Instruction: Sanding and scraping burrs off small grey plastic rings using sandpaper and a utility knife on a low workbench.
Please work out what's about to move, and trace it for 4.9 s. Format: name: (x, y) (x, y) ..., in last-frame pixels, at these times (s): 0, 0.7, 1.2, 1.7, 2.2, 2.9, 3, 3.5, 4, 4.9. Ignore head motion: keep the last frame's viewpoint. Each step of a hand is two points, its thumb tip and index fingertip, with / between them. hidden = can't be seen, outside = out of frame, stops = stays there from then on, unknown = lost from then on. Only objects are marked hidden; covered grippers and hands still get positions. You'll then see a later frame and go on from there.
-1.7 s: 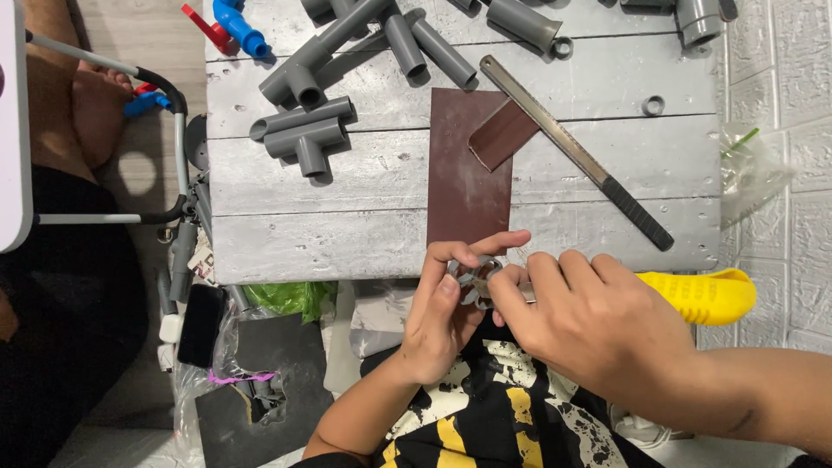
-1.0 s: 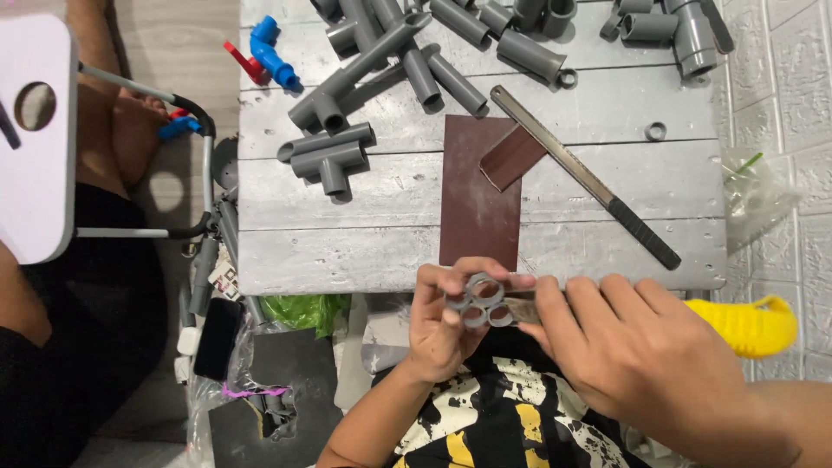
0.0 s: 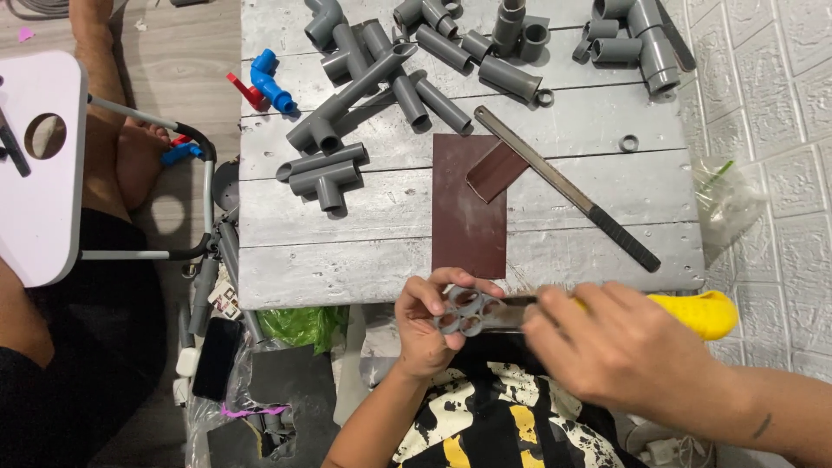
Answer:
cluster of grey plastic rings: (464, 311) (463, 295) (461, 263) (473, 267) (474, 254) (477, 254) (489, 240) (500, 247) (494, 262) (488, 238)
yellow utility knife: (630, 312) (601, 214) (585, 161) stops
left hand: (453, 342)/(437, 310) (457, 322)/(417, 273) (442, 267)/(438, 272) (442, 263)/(470, 262) (441, 264)/(446, 236) (467, 284)/(451, 222) stops
right hand: (551, 313)/(549, 312) (557, 131)/(577, 81) (492, 303)/(481, 263) (479, 284)/(481, 245) (491, 279)/(490, 242) (484, 268)/(460, 245) (497, 260)/(473, 234) (509, 264)/(480, 237) (501, 282)/(477, 255) (491, 258)/(465, 230)

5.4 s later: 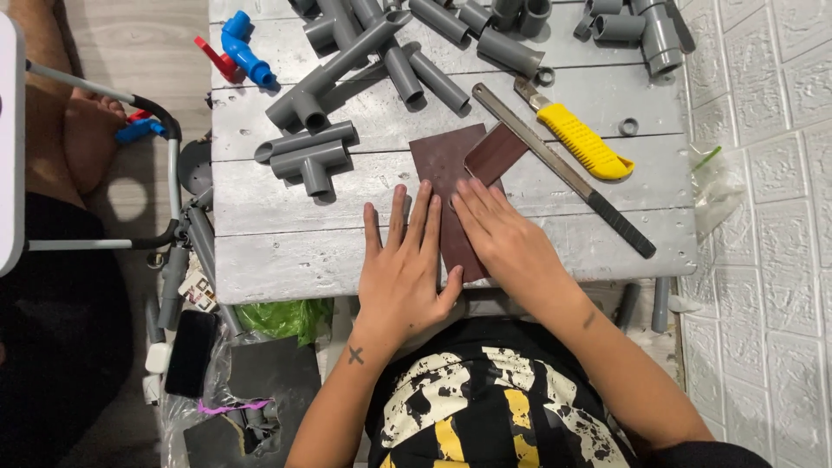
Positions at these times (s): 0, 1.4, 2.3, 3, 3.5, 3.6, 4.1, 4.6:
cluster of grey plastic rings: (473, 203) (477, 231) (491, 250) (484, 248) (457, 205) (472, 233) (458, 205) (464, 208)
large maroon sandpaper sheet: (458, 203) (459, 203) (449, 196) (457, 223) (448, 229) stops
left hand: (460, 269)/(435, 198) (454, 271)/(434, 198) (454, 267)/(427, 191) (476, 280)/(427, 197) stops
right hand: (474, 222)/(452, 193) (481, 248)/(457, 223) (497, 271)/(469, 243) (486, 277)/(460, 245) (459, 230)/(436, 198) (474, 263)/(451, 228) (456, 232)/(440, 199) (459, 231)/(443, 199)

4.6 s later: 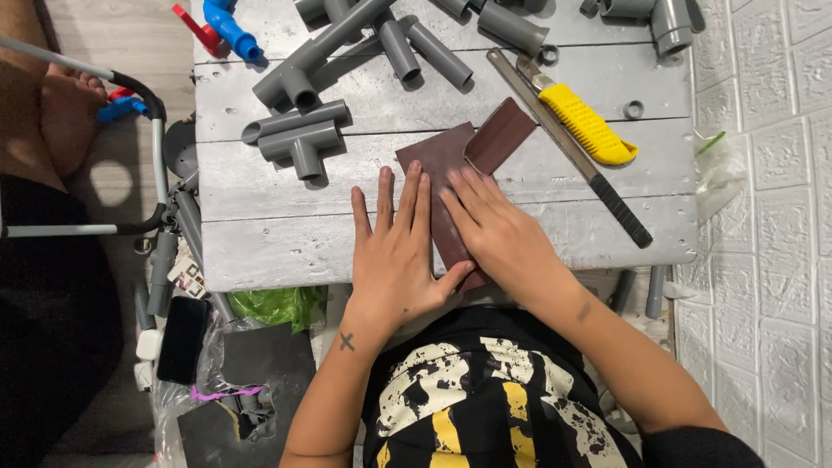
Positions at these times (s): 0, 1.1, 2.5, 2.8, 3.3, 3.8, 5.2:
cluster of grey plastic rings: (463, 192) (474, 216) (483, 239) (467, 209) (487, 236) (459, 195) (523, 310)
left hand: (474, 265)/(424, 178) (472, 264)/(422, 178) (474, 268)/(423, 177) (477, 271)/(421, 177) (481, 273)/(424, 177) (486, 274)/(426, 178) (409, 264)/(421, 222)
right hand: (457, 216)/(442, 183) (468, 238)/(453, 207) (481, 265)/(458, 234) (460, 237)/(441, 198) (487, 258)/(463, 231) (481, 200)/(454, 176) (556, 322)/(518, 264)

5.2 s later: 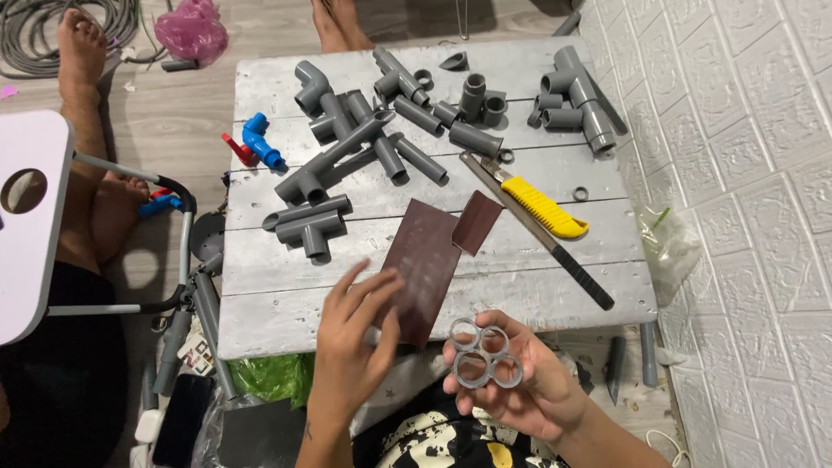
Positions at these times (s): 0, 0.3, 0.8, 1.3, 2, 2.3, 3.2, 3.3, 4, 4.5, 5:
cluster of grey plastic rings: (485, 355) (473, 349) (470, 347) (468, 353) (466, 358) (465, 361) (465, 366) (465, 366) (465, 363) (461, 353) (461, 364)
left hand: (393, 319)/(401, 284) (455, 388)/(446, 344) (472, 374)/(440, 334) (463, 376)/(447, 348) (473, 385)/(438, 352) (472, 386)/(439, 355) (471, 388)/(447, 357) (471, 386)/(445, 355) (467, 381)/(434, 356) (448, 373)/(434, 358) (438, 370)/(426, 361)
right hand: (510, 363)/(480, 317) (507, 366)/(473, 318) (507, 350)/(463, 329) (497, 343)/(448, 340) (487, 347)/(445, 346) (483, 348)/(447, 349) (488, 352)/(441, 354) (490, 353)/(441, 355) (487, 348)/(447, 357) (498, 346)/(481, 321) (486, 371)/(482, 352)

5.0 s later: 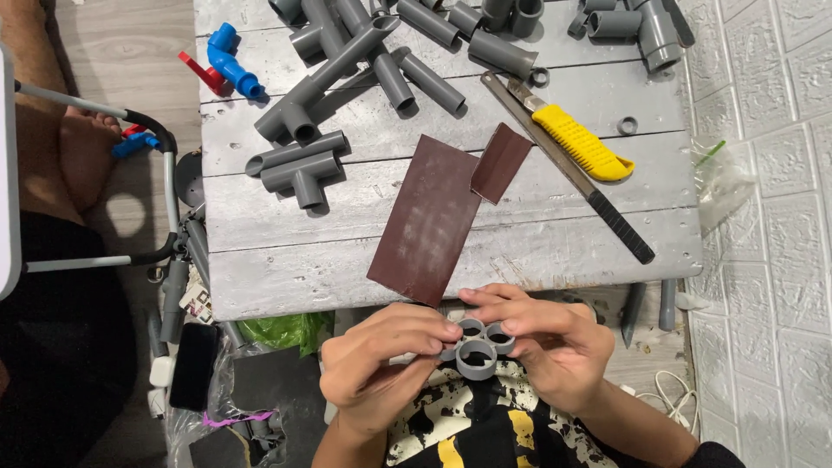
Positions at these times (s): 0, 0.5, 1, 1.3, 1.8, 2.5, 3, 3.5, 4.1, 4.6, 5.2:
cluster of grey plastic rings: (478, 347) (474, 346) (473, 341) (469, 343) (474, 355) (470, 335) (455, 324) (446, 313) (451, 310) (456, 315) (446, 294)
left hand: (451, 353)/(437, 347) (456, 348)/(431, 341) (410, 329)/(393, 310) (385, 361)/(384, 338) (462, 372)/(443, 353) (454, 343)/(445, 342) (444, 361)/(430, 316) (410, 324)/(419, 298) (417, 316)/(427, 300) (420, 314)/(433, 305) (456, 318)/(440, 270)
right hand: (509, 355)/(504, 331) (509, 359)/(507, 335) (511, 347)/(506, 331) (507, 349)/(502, 334) (504, 352)/(503, 344) (484, 364)/(474, 331) (458, 351)/(474, 322) (464, 356)/(490, 307) (461, 346)/(471, 294) (464, 344)/(475, 300) (455, 311)/(464, 294)

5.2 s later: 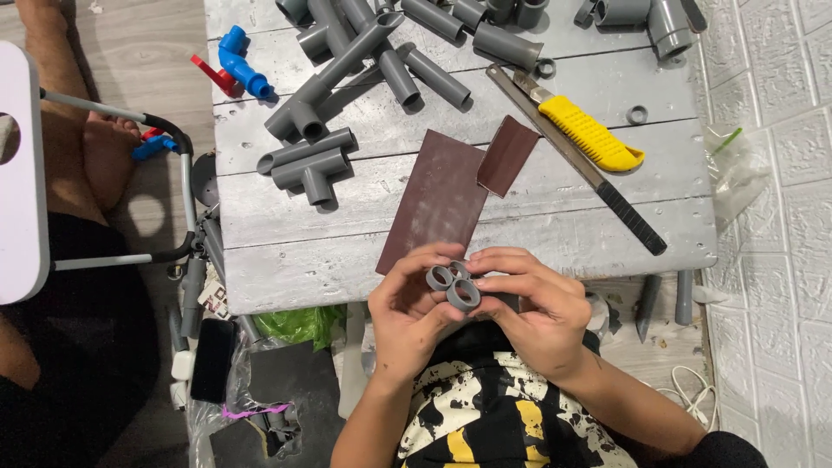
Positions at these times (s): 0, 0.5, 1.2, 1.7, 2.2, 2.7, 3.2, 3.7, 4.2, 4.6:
cluster of grey plastic rings: (454, 283) (435, 277) (432, 272) (427, 267) (423, 262) (419, 262) (424, 265) (473, 262) (470, 253) (483, 234)
small curved maroon sandpaper piece: (507, 156) (504, 147) (504, 145) (434, 260) (427, 252) (504, 217) (466, 229) (529, 178) stops
left hand: (464, 307)/(448, 260) (451, 301)/(423, 258) (444, 300)/(425, 260) (443, 290)/(421, 256) (433, 283)/(412, 264) (427, 283)/(407, 255) (437, 288)/(413, 262) (466, 282)/(466, 210) (463, 268)/(456, 195) (454, 256)/(450, 223)
right hand: (462, 299)/(471, 283) (483, 178)/(497, 155) (525, 188)/(498, 138) (457, 316)/(441, 268) (447, 317)/(437, 252) (520, 260)/(512, 196) (501, 265)/(481, 242) (483, 293)/(480, 271) (483, 282)/(478, 267) (475, 255)/(471, 224)

